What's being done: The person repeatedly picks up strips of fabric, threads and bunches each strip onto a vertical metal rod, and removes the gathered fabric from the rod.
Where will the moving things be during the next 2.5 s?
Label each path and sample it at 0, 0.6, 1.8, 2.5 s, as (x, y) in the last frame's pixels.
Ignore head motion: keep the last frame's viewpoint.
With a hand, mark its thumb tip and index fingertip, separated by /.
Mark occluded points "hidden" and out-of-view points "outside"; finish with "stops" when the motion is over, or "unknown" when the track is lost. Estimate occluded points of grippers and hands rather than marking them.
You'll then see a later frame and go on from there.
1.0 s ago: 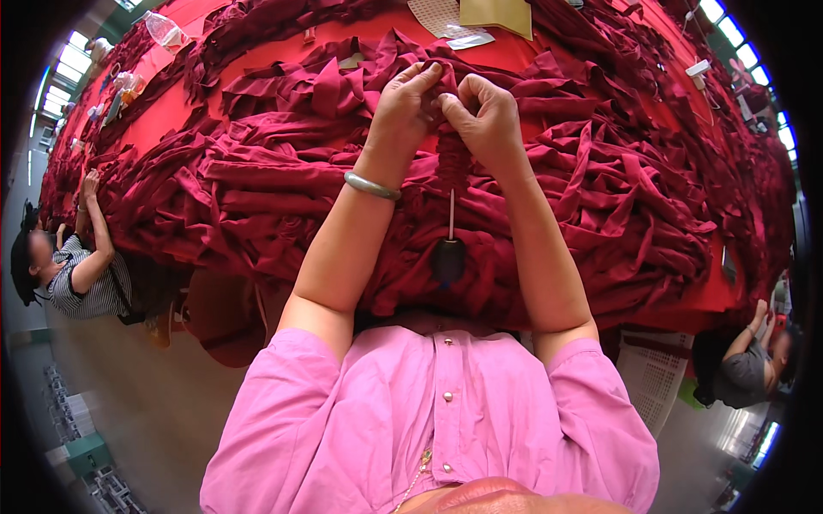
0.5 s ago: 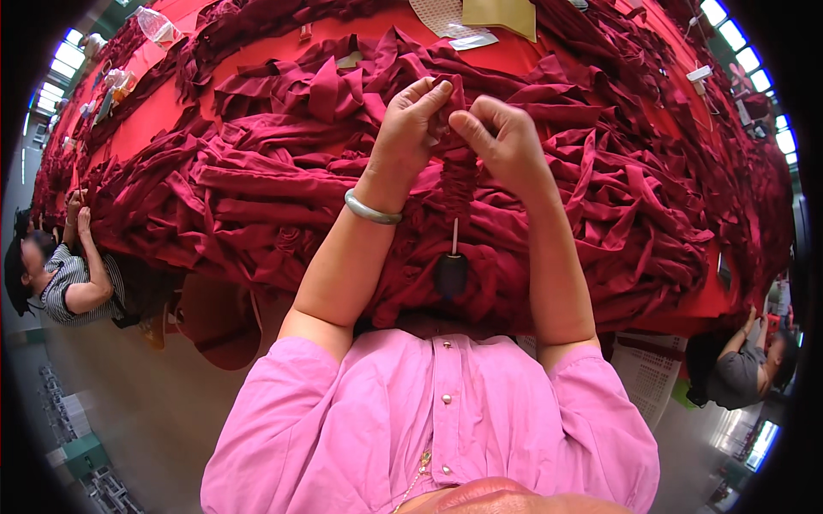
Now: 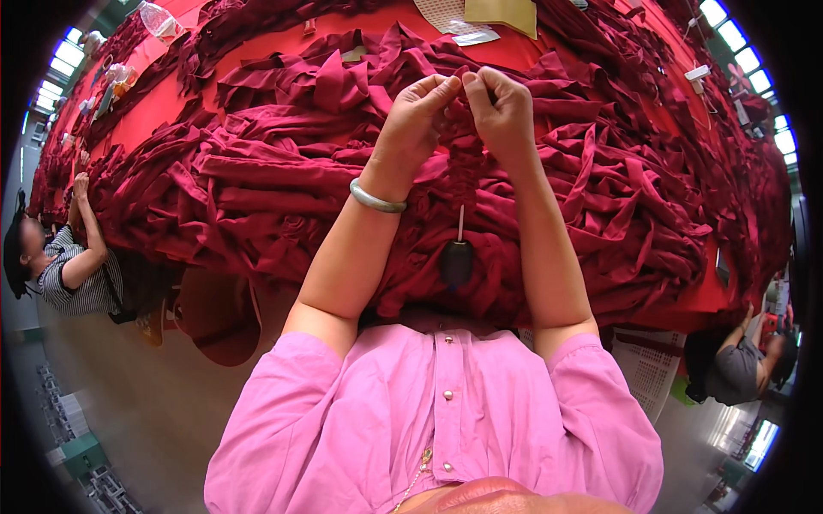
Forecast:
dark red fabric strip: (464, 154) (463, 155) (454, 45) outside
left hand: (450, 79)/(452, 85) (459, 62)/(468, 67) outside (109, 90)/(103, 97)
right hand: (468, 75)/(483, 102) (462, 85)/(476, 99) outside (599, 59)/(600, 58)

